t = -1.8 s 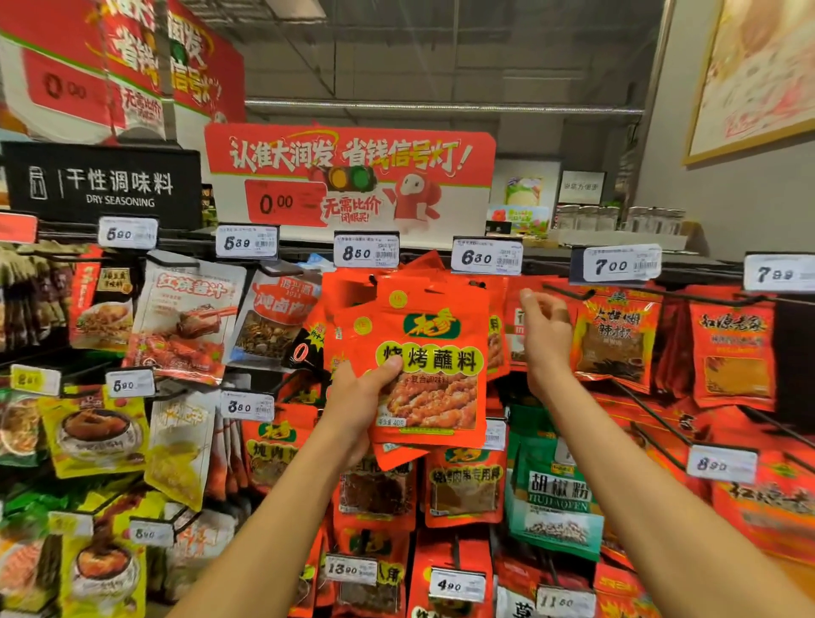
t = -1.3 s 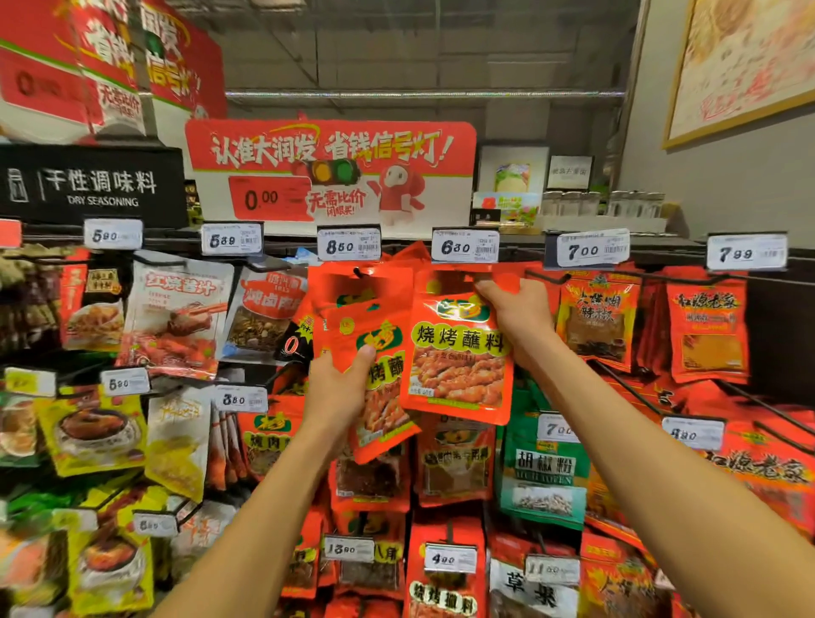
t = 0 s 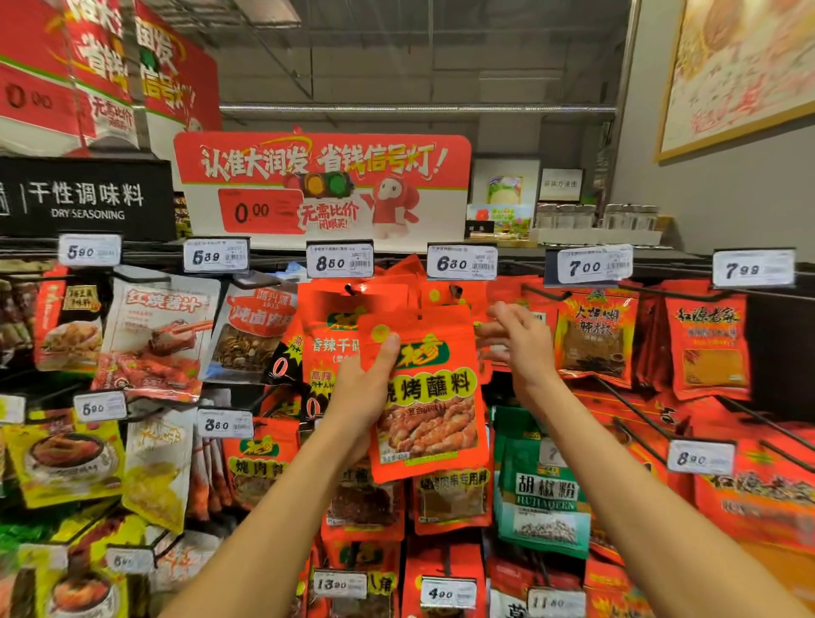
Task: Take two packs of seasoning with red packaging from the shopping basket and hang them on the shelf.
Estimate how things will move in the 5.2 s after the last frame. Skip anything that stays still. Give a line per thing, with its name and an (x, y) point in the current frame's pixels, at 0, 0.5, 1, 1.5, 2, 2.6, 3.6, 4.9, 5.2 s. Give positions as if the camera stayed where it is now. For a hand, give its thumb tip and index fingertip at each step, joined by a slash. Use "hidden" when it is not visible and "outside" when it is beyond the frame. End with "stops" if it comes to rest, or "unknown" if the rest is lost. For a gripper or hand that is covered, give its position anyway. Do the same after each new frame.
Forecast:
red barbecue seasoning packet: (425, 392) (461, 356) (459, 359) (454, 338) (442, 321) stops
left hand: (396, 334)/(401, 348) (439, 283)/(441, 301) (432, 296)/(427, 324) (420, 345)/(421, 338) (461, 427)/(481, 434) outside outside outside outside
right hand: (493, 304)/(485, 315) (477, 285)/(479, 300) (476, 299)/(473, 305) (468, 292)/(478, 298) (620, 429)/(614, 437) outside outside outside (599, 564)/(614, 590)

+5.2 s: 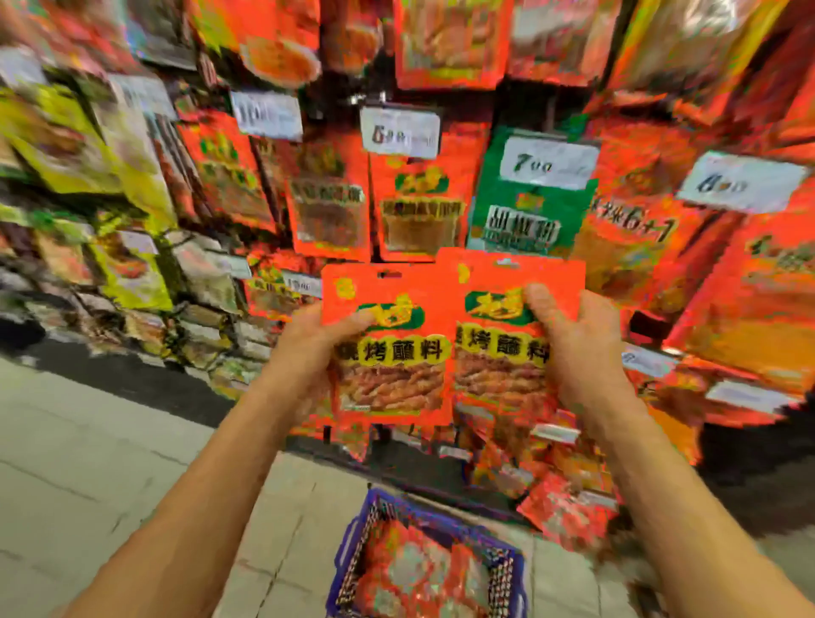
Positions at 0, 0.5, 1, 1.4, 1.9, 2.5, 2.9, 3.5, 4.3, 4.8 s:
red barbecue seasoning packet: (504, 339) (445, 41) outside outside hidden hidden hidden hidden hidden hidden
red barbecue seasoning packet: (390, 345) (282, 36) outside outside outside outside outside outside stops
left hand: (369, 322)/(376, 311) outside outside outside outside outside outside outside (390, 461)/(397, 462) (369, 559)/(376, 560)
right hand: (528, 284)/(529, 305) outside outside outside outside outside outside outside (510, 482)/(502, 484) (436, 586)/(435, 594)

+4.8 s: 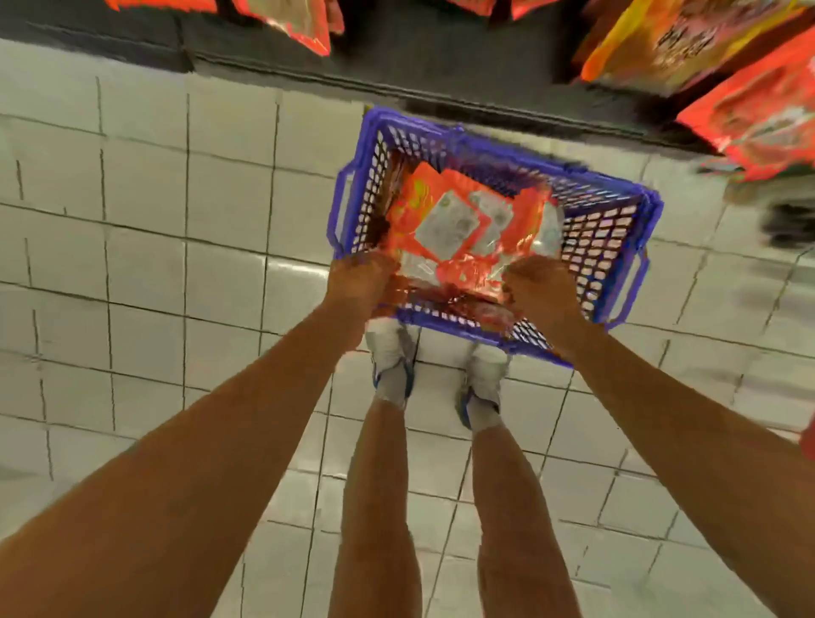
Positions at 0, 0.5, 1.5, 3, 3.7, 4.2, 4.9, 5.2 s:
red barbecue seasoning packet: (436, 217) (429, 214) (407, 257) hidden hidden hidden hidden hidden
left hand: (382, 264)/(397, 266) (388, 262)/(393, 262) (398, 256)/(396, 236) unknown
right hand: (506, 279)/(505, 290) (429, 257)/(446, 210) (456, 233)/(463, 213) unknown

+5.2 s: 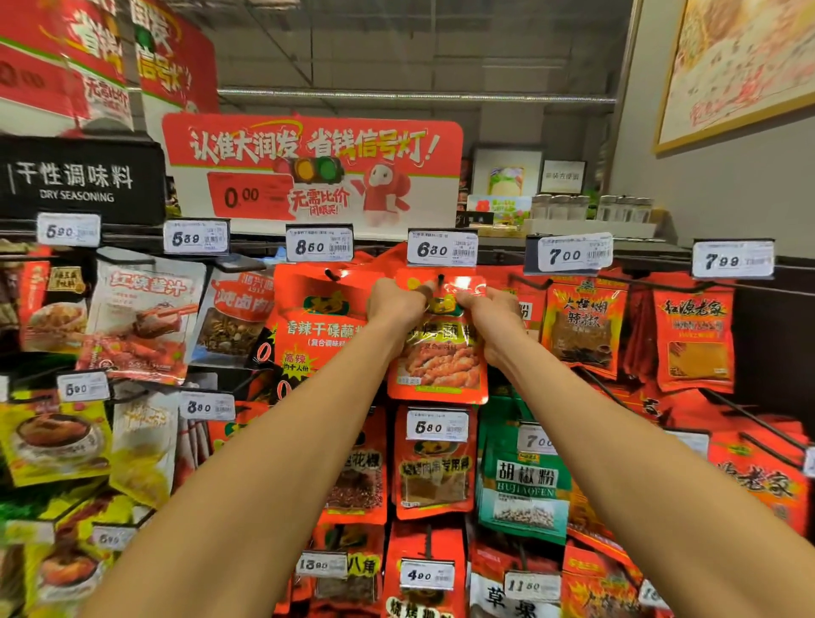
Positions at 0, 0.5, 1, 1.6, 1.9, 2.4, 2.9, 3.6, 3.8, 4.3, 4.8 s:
red barbecue seasoning packet: (439, 335) (439, 326) (429, 316) stops
left hand: (435, 279)/(419, 291) (413, 318)/(422, 313) (444, 383)/(460, 390) outside outside outside outside outside outside outside outside
right hand: (456, 293)/(460, 294) (455, 285)/(463, 290) (564, 392)/(563, 401) outside outside outside outside outside outside outside (578, 601)/(574, 614)

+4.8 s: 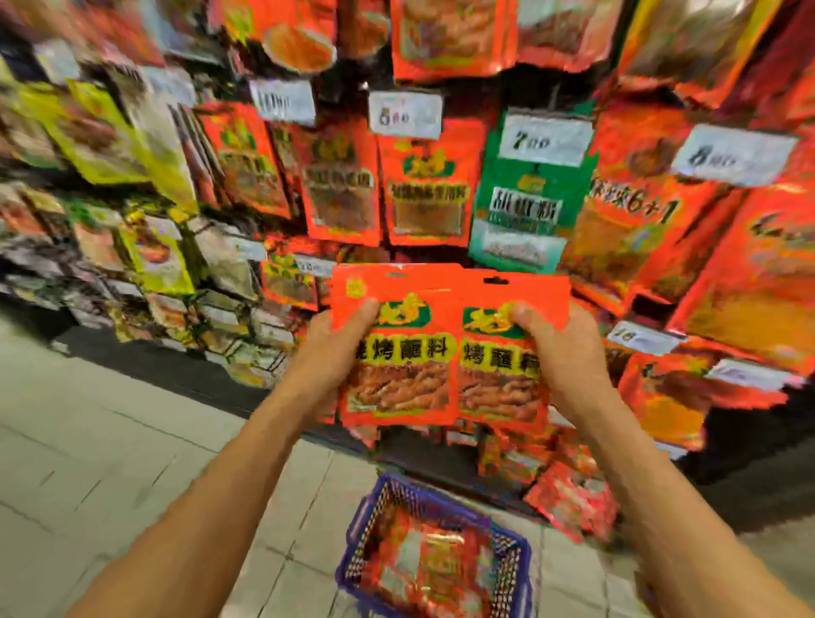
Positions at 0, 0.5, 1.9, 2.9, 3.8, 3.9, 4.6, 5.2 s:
red barbecue seasoning packet: (507, 352) (432, 53) hidden hidden hidden hidden hidden hidden
red barbecue seasoning packet: (399, 345) (309, 120) outside outside outside stops
left hand: (382, 302)/(391, 307) outside/(271, 17) outside outside (429, 302)/(443, 307) (432, 363)/(444, 368) (400, 556)/(404, 554) (406, 561)/(399, 562)
right hand: (515, 303)/(509, 313) outside outside outside (582, 348)/(575, 354) (567, 401)/(560, 407) (453, 583)/(451, 593) (431, 584)/(435, 579)

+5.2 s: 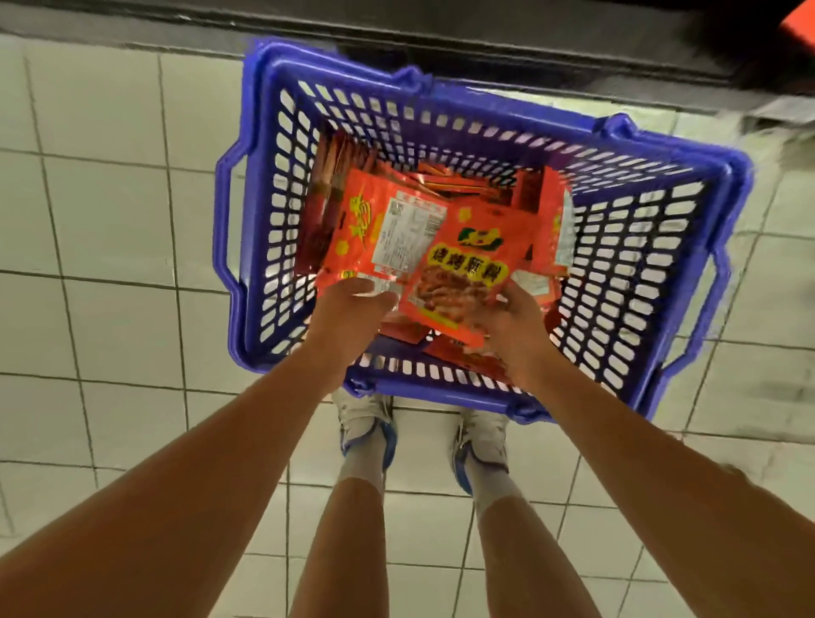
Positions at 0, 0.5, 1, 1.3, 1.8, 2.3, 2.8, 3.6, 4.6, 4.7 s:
red barbecue seasoning packet: (467, 268) (392, 284) (442, 281) hidden hidden hidden hidden hidden hidden hidden
red Sichuan pepper powder packet: (551, 223) (551, 223) (663, 242) hidden hidden hidden hidden hidden hidden hidden
red Sichuan pepper powder packet: hidden (520, 224) (609, 248) hidden hidden hidden hidden hidden hidden hidden
left hand: (403, 295)/(385, 291) (382, 296)/(383, 267) (420, 300)/(418, 252) unknown
right hand: (466, 312)/(471, 297) (525, 276)/(566, 242) (691, 235)/(693, 233) unknown

